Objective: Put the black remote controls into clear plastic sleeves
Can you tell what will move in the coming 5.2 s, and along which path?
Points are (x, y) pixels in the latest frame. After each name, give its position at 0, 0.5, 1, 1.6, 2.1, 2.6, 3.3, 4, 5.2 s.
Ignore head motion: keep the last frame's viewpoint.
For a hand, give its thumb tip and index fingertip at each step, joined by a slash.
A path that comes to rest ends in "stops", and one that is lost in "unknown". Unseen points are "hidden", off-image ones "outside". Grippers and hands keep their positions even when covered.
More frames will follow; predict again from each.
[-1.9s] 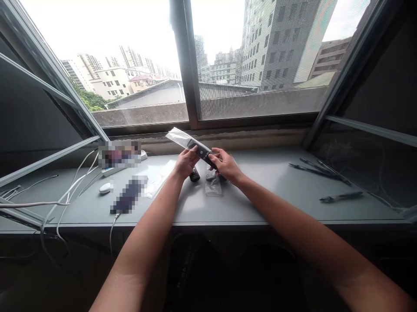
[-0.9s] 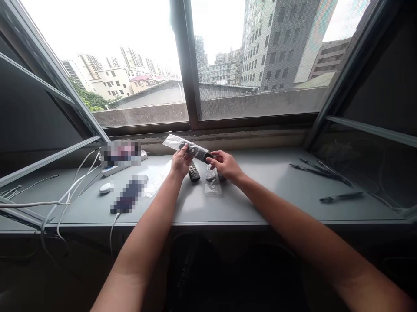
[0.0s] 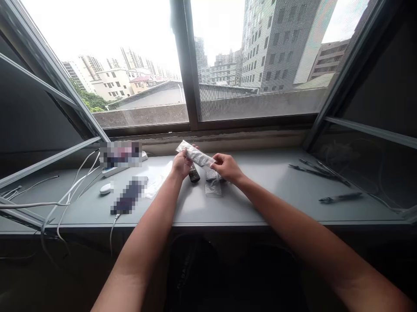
black remote control: (195, 155) (196, 151) (184, 151) (194, 148) (198, 148) (201, 153) (207, 153) (207, 153) (204, 167)
clear plastic sleeve: (195, 155) (197, 152) (190, 153) (194, 148) (198, 148) (201, 153) (207, 152) (208, 152) (204, 166)
left hand: (188, 146)/(192, 144) (193, 147)/(198, 145) (181, 149)/(184, 144) (194, 145)/(198, 140) (194, 145)/(196, 142) (197, 150)/(194, 142) (204, 153)/(207, 143) (205, 155)/(206, 144) (204, 164)/(203, 159)
right hand: (207, 165)/(212, 166) (207, 163)/(208, 161) (213, 157)/(212, 159) (204, 163)/(211, 172) (206, 163)/(206, 169) (202, 172)/(199, 172) (207, 168)/(201, 170) (213, 160)/(208, 159) (213, 157)/(212, 153)

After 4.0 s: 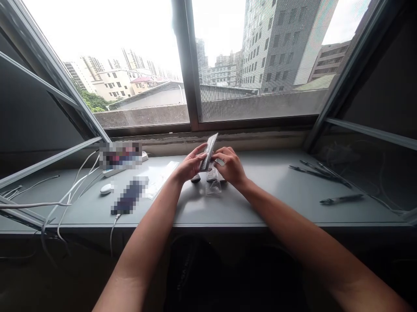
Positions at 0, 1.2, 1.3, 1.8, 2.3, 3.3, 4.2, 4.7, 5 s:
black remote control: (208, 154) (205, 168) (205, 168) (204, 171) stops
clear plastic sleeve: (208, 153) (205, 167) (205, 167) (204, 170) stops
clear plastic sleeve: (160, 179) (160, 179) (160, 179) (160, 179) (160, 179) (157, 181) (204, 151) (196, 147) (192, 150)
left hand: (206, 155)/(207, 145) (204, 164)/(203, 160) (203, 165)/(203, 159) (204, 166)/(207, 160) (197, 162)/(197, 158) (190, 157)/(183, 164) (204, 151)/(203, 147) (186, 147)/(188, 143) (200, 152)/(204, 152)
right hand: (213, 161)/(209, 160) (214, 157)/(213, 154) (213, 159)/(212, 156) (210, 173)/(206, 172) (210, 168)/(208, 164) (212, 164)/(210, 162) (206, 169)/(206, 159) (213, 159)/(209, 158) (214, 161)/(206, 160)

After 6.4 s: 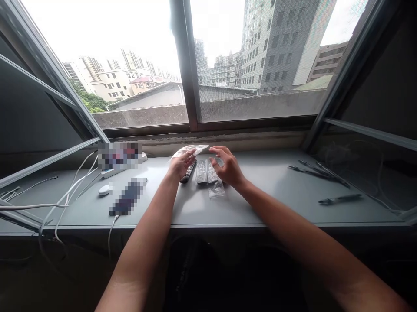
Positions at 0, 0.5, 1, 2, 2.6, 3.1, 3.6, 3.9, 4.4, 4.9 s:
left hand: (195, 150)/(191, 149) (199, 152)/(195, 148) (200, 153)/(196, 146) (200, 153)/(197, 148) (200, 153)/(197, 152) (201, 154)/(199, 153) (199, 153)/(198, 152) (201, 154)/(199, 152) (191, 149)/(190, 151) (197, 149)/(198, 149)
right hand: (212, 159)/(206, 152) (209, 162)/(203, 155) (206, 165)/(202, 159) (206, 165)/(200, 155) (206, 165)/(200, 159) (208, 164)/(200, 159) (207, 166)/(199, 159) (205, 166)/(198, 156) (206, 163)/(201, 157) (204, 169)/(199, 151)

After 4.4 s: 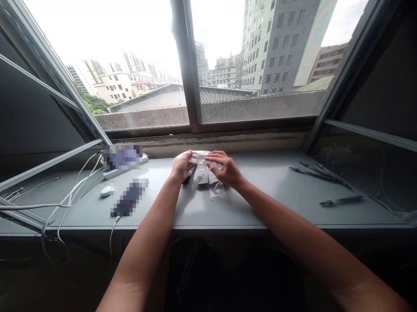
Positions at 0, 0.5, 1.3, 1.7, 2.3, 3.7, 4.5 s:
clear plastic sleeve: (194, 156) (194, 157) (194, 154) (194, 154) (192, 156) (183, 160) (184, 159)
left hand: (192, 151)/(191, 152) (198, 150)/(200, 151) (185, 146)/(189, 146) (185, 146)/(190, 146) (184, 146)/(189, 145) (164, 154)/(170, 147) (157, 154)/(166, 148)
right hand: (207, 164)/(202, 159) (205, 170)/(200, 153) (208, 162)/(206, 155) (205, 165)/(201, 159) (203, 169)/(198, 161) (201, 170)/(195, 162) (206, 163)/(199, 159)

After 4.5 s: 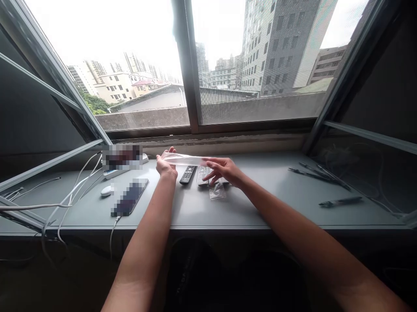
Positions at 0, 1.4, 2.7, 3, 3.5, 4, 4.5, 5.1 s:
black remote control: (188, 174) (188, 174) (191, 157) (218, 146) (216, 150) (218, 154) (215, 154) (212, 158)
clear plastic sleeve: (184, 159) (183, 154) (169, 154) (177, 156) (182, 157) (180, 157) (179, 157) (174, 156)
left hand: (157, 155)/(166, 149) (189, 147)/(190, 149) (165, 146)/(165, 145) (179, 147)/(179, 148) (184, 149)/(183, 151) (181, 149)/(181, 151) (179, 149)/(179, 151) (172, 148)/(173, 151)
right hand: (206, 164)/(199, 160) (211, 157)/(203, 154) (188, 167)/(186, 157) (224, 144)/(219, 147) (219, 148)/(215, 150) (221, 147)/(214, 150) (220, 148)/(213, 152) (205, 162)/(208, 155)

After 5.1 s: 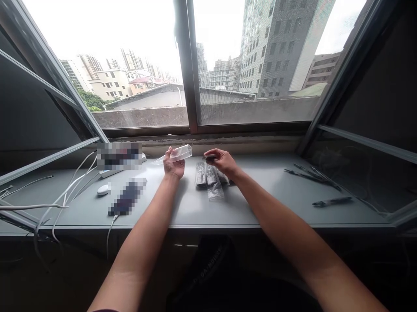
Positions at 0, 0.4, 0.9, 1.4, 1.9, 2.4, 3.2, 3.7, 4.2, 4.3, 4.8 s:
black remote control: (212, 158) (204, 152) (199, 161) (195, 160) (191, 156) (191, 151) (186, 149) (189, 157) (189, 155) (182, 155) (185, 154)
clear plastic sleeve: (173, 155) (172, 155) (169, 155) (174, 147) (180, 146) (186, 145) (188, 149) (190, 158) (191, 156) (184, 156) (187, 156)
left hand: (171, 148)/(172, 150) (169, 148)/(169, 150) (174, 145)/(173, 146) (194, 149)/(192, 146) (196, 149)/(195, 147) (194, 148)/(191, 149) (204, 155)/(201, 152) (184, 149)/(186, 146) (185, 149)/(187, 143) (179, 150)/(181, 144) (184, 149)/(187, 145)
right hand: (205, 161)/(207, 155) (205, 157)/(203, 154) (202, 162)/(200, 160) (199, 161)/(198, 158) (198, 161)/(202, 158) (198, 165)/(201, 157) (203, 158)/(205, 156) (198, 166)/(200, 161) (202, 164)/(204, 169) (199, 164)/(202, 169) (199, 158)/(204, 158)

